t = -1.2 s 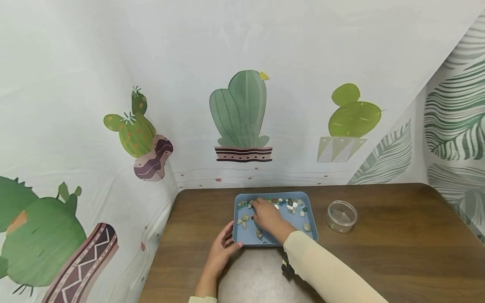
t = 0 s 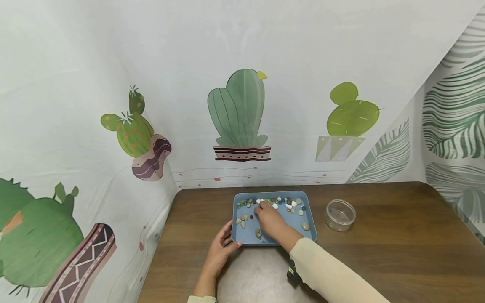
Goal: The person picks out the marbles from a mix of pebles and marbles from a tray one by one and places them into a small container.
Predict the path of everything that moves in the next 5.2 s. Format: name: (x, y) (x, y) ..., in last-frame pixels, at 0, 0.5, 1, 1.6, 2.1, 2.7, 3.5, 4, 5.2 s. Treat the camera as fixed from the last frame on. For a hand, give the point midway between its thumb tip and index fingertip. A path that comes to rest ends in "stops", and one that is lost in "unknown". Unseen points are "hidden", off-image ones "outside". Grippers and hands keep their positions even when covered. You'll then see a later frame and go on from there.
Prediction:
blue glass marble: (255, 211) (258, 214) (261, 214) (269, 212) (282, 212) (302, 213) (328, 213) (339, 212) hidden
right hand: (259, 216) (260, 218) (260, 216) (270, 215) (283, 214) (304, 212) (332, 212) (342, 213) (352, 207)

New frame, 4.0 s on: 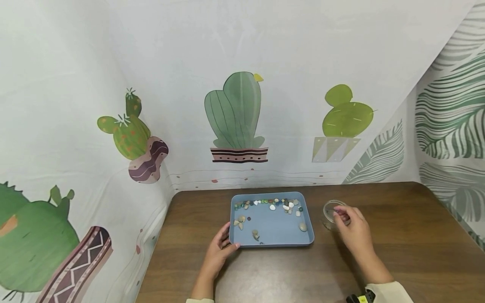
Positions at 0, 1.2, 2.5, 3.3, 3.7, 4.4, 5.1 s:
right hand: (338, 213) (348, 207) (323, 209) (300, 211) (292, 209) (284, 205) (283, 205)

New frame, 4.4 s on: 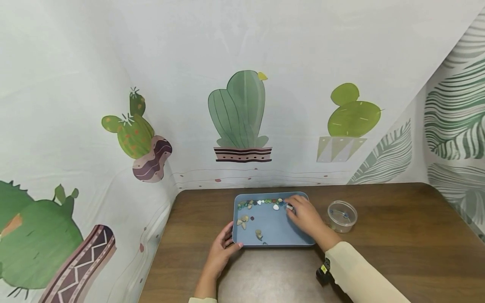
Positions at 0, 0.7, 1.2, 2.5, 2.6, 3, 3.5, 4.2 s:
dark blue glass marble: (285, 201) (285, 202) (285, 202) (287, 206) (287, 206) (288, 203) (292, 203) (315, 205)
right hand: (287, 206) (286, 205) (287, 207) (287, 208) (287, 207) (289, 203) (294, 204) (317, 205)

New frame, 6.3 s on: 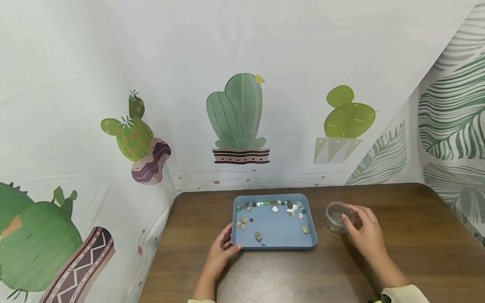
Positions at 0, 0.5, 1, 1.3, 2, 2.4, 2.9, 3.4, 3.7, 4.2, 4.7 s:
right hand: (348, 213) (343, 213) (335, 213) (327, 214) (308, 217) (299, 218) (291, 214) (288, 212) stops

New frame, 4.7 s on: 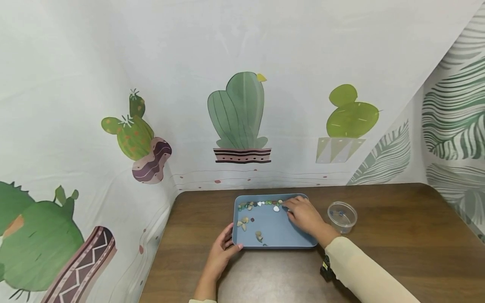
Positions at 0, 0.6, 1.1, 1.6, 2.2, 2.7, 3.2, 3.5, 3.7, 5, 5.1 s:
teal glass marble: (286, 207) (287, 211) (288, 210) (289, 210) (288, 206) (292, 205) (302, 207) (311, 209) (317, 210) (344, 214) hidden
right hand: (287, 209) (287, 213) (288, 213) (288, 212) (289, 208) (293, 207) (304, 209) (314, 210) (320, 212) (349, 215) (350, 212)

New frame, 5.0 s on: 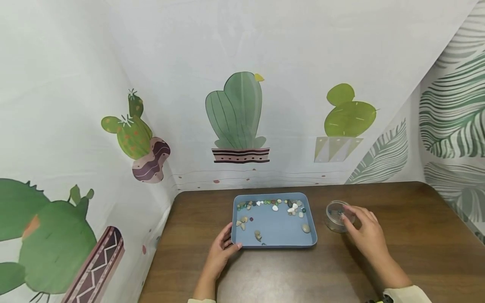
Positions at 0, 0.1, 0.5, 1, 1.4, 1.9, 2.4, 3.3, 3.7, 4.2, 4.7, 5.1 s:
right hand: (347, 214) (348, 211) (350, 210) (348, 211) (345, 211) (336, 212) (323, 214) (299, 216) (291, 213) (284, 210) (280, 206) (278, 206)

